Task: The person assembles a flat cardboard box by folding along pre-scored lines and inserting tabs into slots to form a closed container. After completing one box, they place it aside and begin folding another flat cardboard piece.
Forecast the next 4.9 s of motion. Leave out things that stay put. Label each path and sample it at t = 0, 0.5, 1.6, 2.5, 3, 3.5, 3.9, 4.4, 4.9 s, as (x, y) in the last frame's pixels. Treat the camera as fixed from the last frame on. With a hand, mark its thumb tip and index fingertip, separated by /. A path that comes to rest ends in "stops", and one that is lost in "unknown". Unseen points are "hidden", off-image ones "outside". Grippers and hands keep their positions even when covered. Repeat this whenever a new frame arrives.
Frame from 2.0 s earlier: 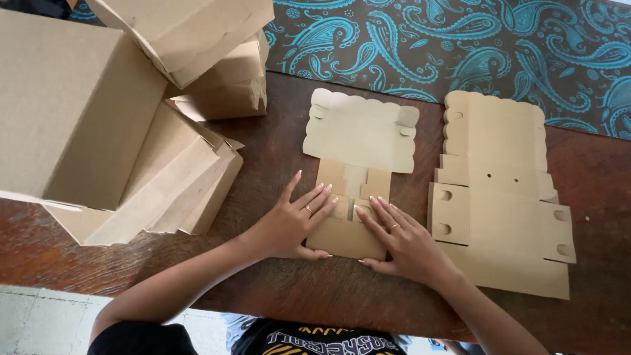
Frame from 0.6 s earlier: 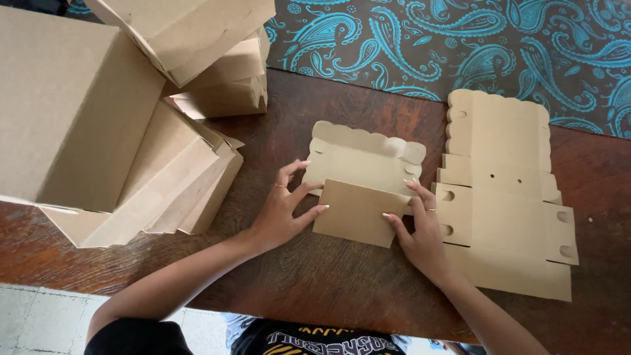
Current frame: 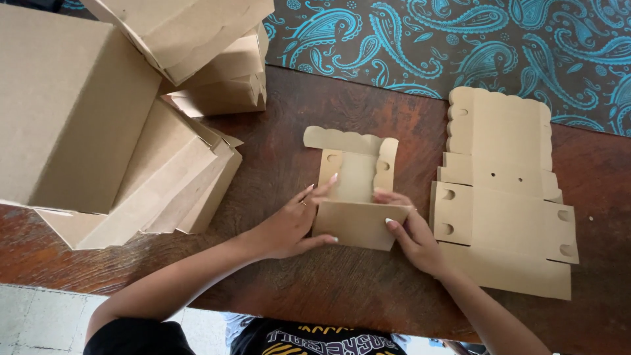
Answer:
scalloped brown cardboard box blank: (357, 195) (359, 195) (357, 203) (367, 202) (366, 181) (359, 177) (365, 173) (359, 175) (353, 176)
left hand: (337, 241)/(334, 199) (335, 254)/(339, 183) (331, 236)/(323, 201) (324, 214)/(322, 185) (323, 206)/(315, 188) (323, 204)/(311, 168) (324, 201)/(318, 178) (322, 199)/(312, 179) (321, 201)/(317, 154)
right hand: (384, 220)/(379, 213) (389, 212)/(400, 185) (372, 239)/(382, 213) (374, 238)/(393, 221) (385, 217)/(402, 205) (386, 218)/(413, 186) (388, 213)/(416, 185) (387, 210)/(415, 179) (375, 214)/(370, 191)

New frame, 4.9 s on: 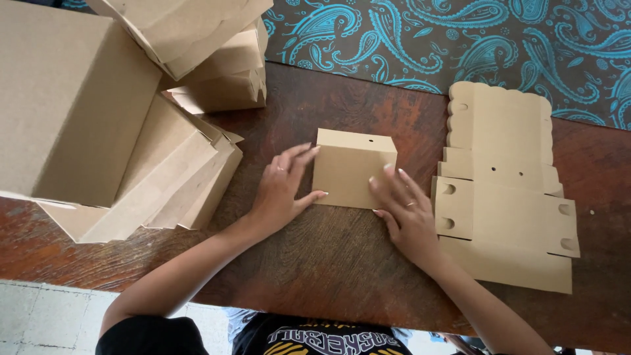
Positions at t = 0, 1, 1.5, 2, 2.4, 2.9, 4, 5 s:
scalloped brown cardboard box blank: (354, 171) (356, 173) (353, 184) (353, 185) (352, 186) (360, 181) (388, 104) (394, 103)
left hand: (322, 195)/(317, 149) (334, 206)/(337, 194) (324, 210)/(337, 204) (318, 209)/(334, 203) (323, 214)/(333, 209) (354, 174)/(347, 154) (392, 41)/(379, 18) (409, 31)/(398, 1)
right hand: (376, 208)/(371, 186) (378, 213)/(376, 205) (389, 221)/(373, 208) (382, 221)/(376, 206) (384, 217)/(378, 206) (384, 182)/(392, 166) (429, 57)/(494, 10) (442, 49)/(475, 73)

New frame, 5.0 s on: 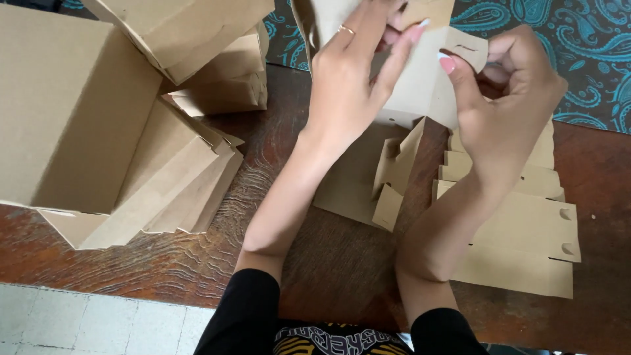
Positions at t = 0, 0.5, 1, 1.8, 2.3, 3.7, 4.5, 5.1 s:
scalloped brown cardboard box blank: (399, 104) (409, 114) (403, 109) (403, 105) (402, 110) (421, 112) (391, 102) (400, 98)
left hand: (416, 31)/(406, 1) (420, 43)/(421, 18) (427, 34)/(420, 42) (426, 56)/(405, 64) (423, 59)/(404, 72) (428, 42)/(407, 58) (403, 49)/(361, 31) (404, 65)/(404, 28)
right hand: (449, 49)/(482, 74) (469, 41)/(477, 68) (472, 27)/(470, 58) (459, 28)/(463, 57) (459, 30)/(462, 60) (521, 34)/(523, 18) (477, 23)/(469, 42) (485, 20)/(473, 30)

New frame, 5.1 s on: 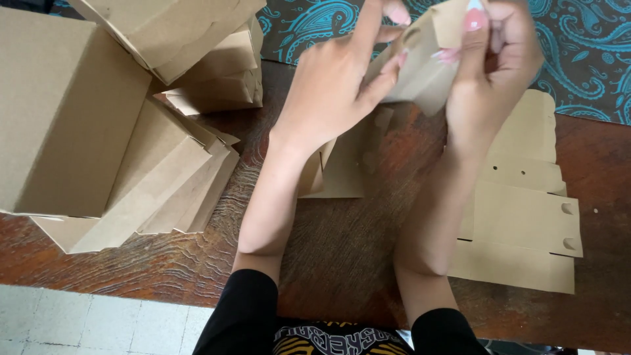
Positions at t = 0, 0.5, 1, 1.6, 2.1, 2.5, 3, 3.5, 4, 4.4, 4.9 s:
scalloped brown cardboard box blank: (394, 94) (387, 100) (389, 114) (384, 124) (382, 118) (387, 104) (416, 77) (437, 77) (437, 108) (416, 97) (401, 90)
left hand: (398, 59)/(396, 21) (398, 33)/(392, 28) (412, 40)/(389, 43) (416, 33)/(416, 11) (418, 35)/(398, 5) (419, 54)/(403, 1) (355, 0)/outside outside (400, 90)/(401, 74) (395, 83)/(368, 89) (368, 63)/(350, 57)
right hand: (482, 11)/(469, 22) (425, 28)/(407, 19) (425, 34)/(416, 13) (441, 32)/(445, 10) (452, 30)/(425, 22) (463, 32)/(428, 17) (455, 94)/outside (475, 98)/(493, 29) (459, 93)/(479, 83) (429, 117)/(456, 72) (431, 115)/(448, 53)

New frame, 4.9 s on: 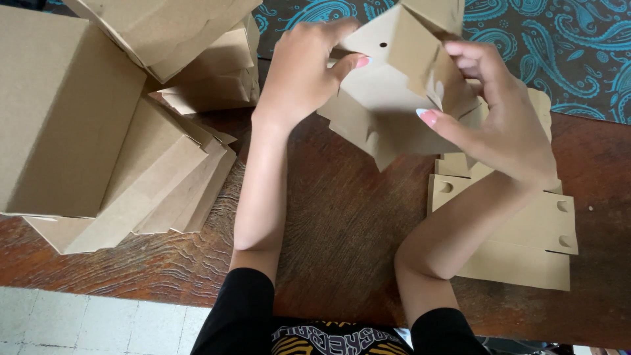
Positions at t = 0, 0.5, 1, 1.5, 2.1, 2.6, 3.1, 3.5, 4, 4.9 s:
scalloped brown cardboard box blank: (399, 87) (395, 89) (401, 85) (408, 76) (407, 79) (412, 86) (412, 86) (401, 74) (405, 75) (385, 71)
left hand: (366, 60)/(348, 53) (370, 28)/(365, 16) (405, 27)/outside (407, 44)/outside (402, 49)/(411, 3) (412, 60)/outside (409, 58)/outside (410, 58)/outside (413, 22)/(422, 5) (415, 22)/(415, 9)
right hand: (429, 112)/(445, 50) (458, 72)/(482, 94) (462, 29)/(472, 59) (455, 14)/(457, 40) (442, 16)/(445, 45) (454, 12)/(456, 43) (451, 17)/(451, 47) (443, 13)/(447, 38) (482, 10)/(475, 35) (465, 15)/outside

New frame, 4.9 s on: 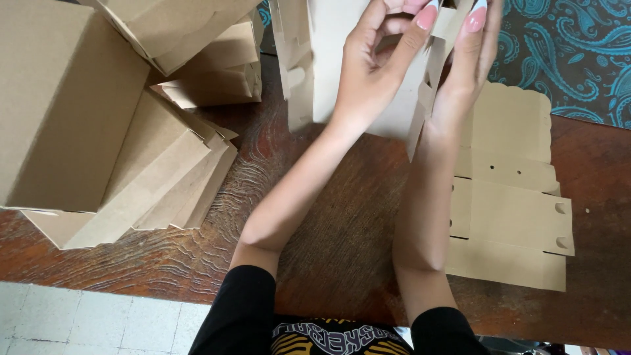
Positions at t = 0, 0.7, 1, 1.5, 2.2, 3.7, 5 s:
scalloped brown cardboard box blank: (394, 69) (435, 66) (448, 66) (413, 54) (411, 51) (388, 89) (403, 83)
right hand: (479, 14)/outside (534, 11)/outside (557, 44)/(564, 12) (542, 14)/(526, 23) (452, 13)/(443, 36) (417, 34)/(404, 34) (427, 58)/(430, 25)

